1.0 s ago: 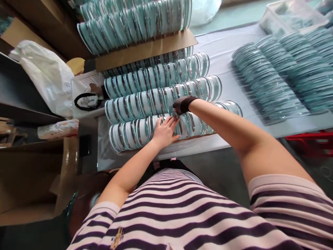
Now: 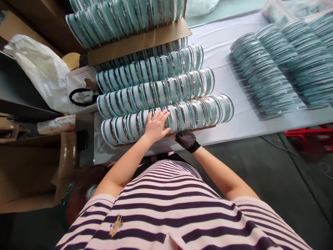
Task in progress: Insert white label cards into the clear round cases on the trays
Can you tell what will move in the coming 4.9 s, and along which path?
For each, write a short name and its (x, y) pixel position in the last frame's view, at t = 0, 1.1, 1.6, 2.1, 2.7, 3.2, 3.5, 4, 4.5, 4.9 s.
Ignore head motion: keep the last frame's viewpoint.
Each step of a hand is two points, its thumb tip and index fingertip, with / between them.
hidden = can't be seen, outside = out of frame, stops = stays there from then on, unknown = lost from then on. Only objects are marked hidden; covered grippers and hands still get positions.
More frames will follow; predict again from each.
left hand: (169, 128)/(169, 113) (181, 126)/(183, 111) (196, 122)/(195, 108) (194, 123)/(193, 109) (206, 118)/(205, 104) (206, 116)/(203, 101) (204, 117)/(203, 102) (205, 117)/(204, 103) (205, 117)/(205, 103) (204, 118)/(205, 113)
right hand: (176, 138)/(176, 136) (186, 135)/(187, 134) (194, 103)/(195, 101) (200, 128)/(197, 127) (204, 101)/(204, 98) (212, 126)/(210, 126) (210, 111)/(207, 108) (213, 114)/(211, 115) (206, 130)/(204, 129) (221, 95)/(220, 94)

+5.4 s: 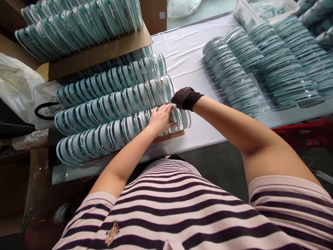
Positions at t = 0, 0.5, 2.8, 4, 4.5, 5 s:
stack of round white label cards: hidden hidden hidden hidden (79, 169) (46, 157)
left hand: (177, 122)/(174, 106) (176, 122)/(173, 106) (92, 148)/(93, 141) unknown
right hand: (176, 105)/(176, 104) (183, 136)/(184, 134) unknown

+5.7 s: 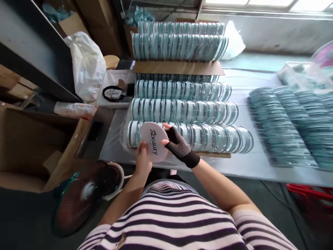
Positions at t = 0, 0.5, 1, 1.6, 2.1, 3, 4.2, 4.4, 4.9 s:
stack of round white label cards: (154, 142) (199, 146) (202, 144) (195, 145) (200, 157) (197, 131) (241, 119) stops
round white label card: hidden hidden hidden hidden hidden hidden (256, 152) (242, 144) (239, 145)
left hand: (146, 140)/(149, 140) (194, 150)/(188, 154) (199, 151)/(196, 151) (189, 147)/(190, 145) (192, 152)/(196, 146) (193, 134)/(190, 132) (239, 121)/(237, 117) (237, 120)/(235, 116) (236, 121)/(235, 117)
right hand: (161, 138)/(160, 127) (209, 145)/(203, 144) (213, 149)/(206, 147) (208, 150)/(197, 147) (215, 152)/(199, 147) (214, 144)/(210, 139) (265, 155)/(260, 156) (244, 149)/(244, 149) (244, 150)/(240, 150)

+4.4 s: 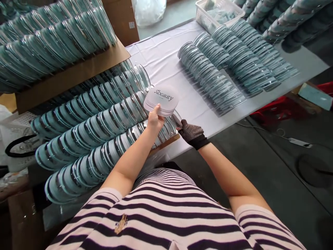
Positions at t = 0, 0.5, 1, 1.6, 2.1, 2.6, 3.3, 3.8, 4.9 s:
stack of round white label cards: (161, 100) (161, 100) (162, 100) (164, 97) (155, 117) (150, 109) (149, 109) (151, 110) (135, 111)
round white label card: hidden hidden hidden hidden (164, 116) (187, 128) (169, 128) hidden hidden
left hand: (159, 105)/(158, 100) (159, 105)/(158, 100) (160, 106)/(159, 101) (164, 104)/(161, 100) (157, 123)/(155, 119) (150, 115)/(148, 111) (147, 114)/(144, 109) (148, 115)/(146, 110) (133, 118)/(131, 112)
right hand: (180, 127)/(182, 125) (181, 127)/(181, 127) (177, 129)/(178, 131) (177, 122)/(181, 118) (170, 120)/(180, 104) (191, 136)/(193, 134) (174, 133)/(176, 132) (166, 135)/(165, 135) (181, 152)/(184, 152)

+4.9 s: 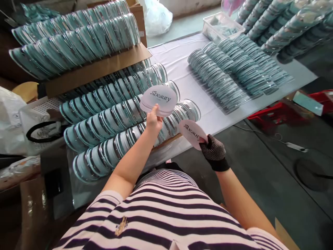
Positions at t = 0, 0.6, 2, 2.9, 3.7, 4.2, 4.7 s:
stack of round white label cards: (159, 100) (160, 104) (151, 109) (150, 108) (149, 107) (148, 111) (134, 116)
round white label card: (193, 134) (175, 124) hidden hidden hidden hidden hidden
round white label card: hidden hidden (188, 115) (165, 128) hidden hidden hidden
round white label card: hidden hidden hidden hidden hidden (155, 111) (177, 124)
left hand: (157, 106)/(155, 101) (160, 108)/(157, 103) (152, 114)/(147, 109) (148, 113)/(146, 108) (147, 111)/(143, 106) (150, 116)/(147, 112) (133, 120)/(128, 114)
right hand: (200, 137)/(201, 139) (180, 128)/(180, 128) (191, 127)/(193, 123) (169, 133)/(170, 133) (168, 124)/(160, 132) (167, 111)/(170, 99) (178, 135)/(181, 129)

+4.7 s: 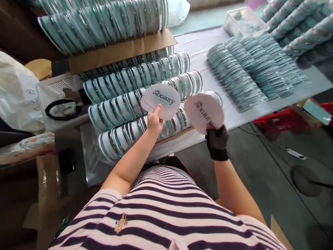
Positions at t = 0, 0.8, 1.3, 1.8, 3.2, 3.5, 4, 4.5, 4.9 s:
stack of round white label cards: (161, 101) (163, 101) (161, 100) (163, 99) (147, 104) (148, 104) (147, 105) (137, 107) (134, 106)
round white label card: (203, 113) (178, 121) (175, 119) hidden hidden hidden hidden hidden hidden
round white label card: hidden hidden hidden hidden hidden hidden (154, 106) (174, 112) (163, 141)
left hand: (161, 105)/(155, 99) (162, 104)/(159, 99) (159, 104)/(157, 99) (162, 103)/(159, 98) (148, 106)/(143, 100) (148, 107)/(143, 101) (152, 109)/(148, 106) (140, 109)/(134, 105) (136, 110)/(131, 105)
right hand: (206, 123)/(206, 119) (183, 124)/(183, 125) (179, 124)/(179, 124) (176, 124)/(178, 128) (172, 131)/(172, 131) (166, 134)/(165, 135) (170, 109)/(172, 98) (179, 122)/(184, 117) (170, 147)/(171, 141)

